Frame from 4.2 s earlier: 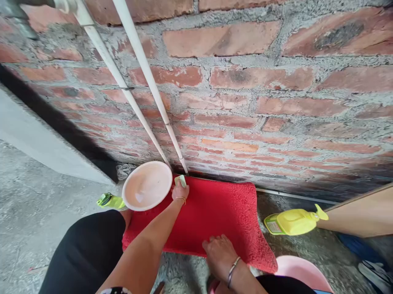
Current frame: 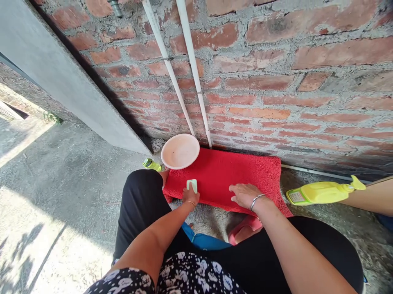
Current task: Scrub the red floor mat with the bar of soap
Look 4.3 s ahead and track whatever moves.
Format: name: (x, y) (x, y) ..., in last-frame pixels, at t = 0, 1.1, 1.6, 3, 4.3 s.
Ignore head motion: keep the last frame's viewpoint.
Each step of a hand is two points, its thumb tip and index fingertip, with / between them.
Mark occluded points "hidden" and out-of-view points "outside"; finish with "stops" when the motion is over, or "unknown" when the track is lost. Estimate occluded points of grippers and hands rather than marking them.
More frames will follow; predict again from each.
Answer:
pale green bar of soap: (192, 186) (217, 197) (210, 182) (194, 181) (238, 207)
left hand: (198, 193)/(190, 184) (217, 207)/(218, 192) (214, 191)/(209, 180) (201, 186)/(192, 179) (238, 221)/(239, 205)
right hand: (234, 197)/(231, 192) (231, 198)/(229, 195) (236, 199)/(233, 194) (242, 196)/(240, 191) (238, 196)/(237, 192)

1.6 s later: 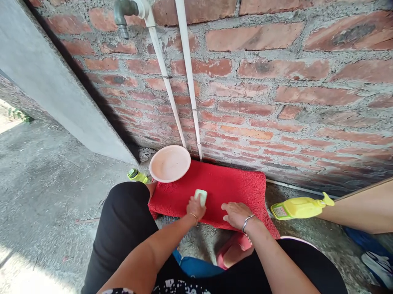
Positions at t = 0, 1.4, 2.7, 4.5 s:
pale green bar of soap: (200, 198) (183, 196) (227, 224) hidden
left hand: (204, 207)/(199, 195) (190, 201)/(182, 193) (227, 241)/(228, 222) unknown

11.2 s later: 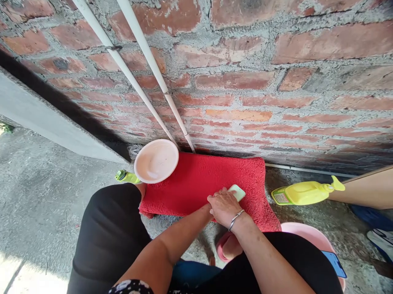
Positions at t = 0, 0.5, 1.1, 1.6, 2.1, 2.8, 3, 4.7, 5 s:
pale green bar of soap: hidden (213, 168) (177, 187) (211, 213) (172, 206) (199, 225) (199, 228) (243, 183) (194, 171)
right hand: (213, 209)/(209, 204) (214, 207)/(212, 203) (217, 210)/(215, 204) (214, 214)/(212, 208) (215, 216)/(212, 209) (204, 240)/(199, 211) (201, 243)/(199, 217) (236, 187)/(246, 187) (191, 179)/(199, 168)

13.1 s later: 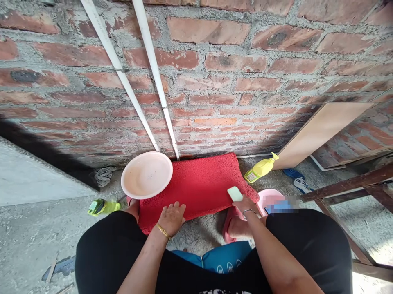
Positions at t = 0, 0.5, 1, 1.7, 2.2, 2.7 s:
pale green bar of soap: (235, 194) (190, 197) (207, 191) (189, 177) (207, 172) (202, 171)
left hand: (183, 218)/(184, 208) (172, 222)/(175, 217) (173, 222)/(172, 210) (183, 215)/(171, 208) (181, 214)/(173, 209) (182, 214)/(174, 210)
right hand: (234, 202)/(240, 198) (193, 208)/(196, 198) (205, 199)/(208, 193) (189, 184)/(192, 176) (208, 179)/(212, 173) (196, 177)/(202, 170)

